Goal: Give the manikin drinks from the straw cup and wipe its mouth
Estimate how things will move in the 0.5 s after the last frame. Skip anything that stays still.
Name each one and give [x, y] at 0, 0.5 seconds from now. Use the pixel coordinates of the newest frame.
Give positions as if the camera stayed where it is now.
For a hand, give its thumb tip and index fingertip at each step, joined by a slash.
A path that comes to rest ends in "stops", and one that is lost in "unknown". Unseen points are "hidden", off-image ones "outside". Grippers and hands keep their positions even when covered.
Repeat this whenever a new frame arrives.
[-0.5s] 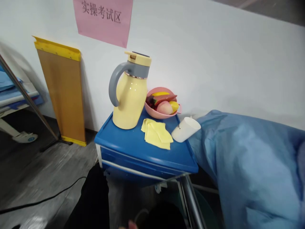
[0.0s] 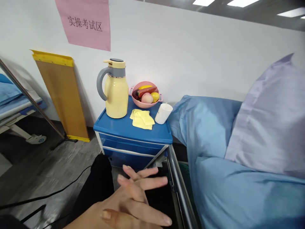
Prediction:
left hand: [170, 197]/[160, 172] outside/[149, 194]
right hand: [110, 189]/[114, 169] outside/[103, 202]

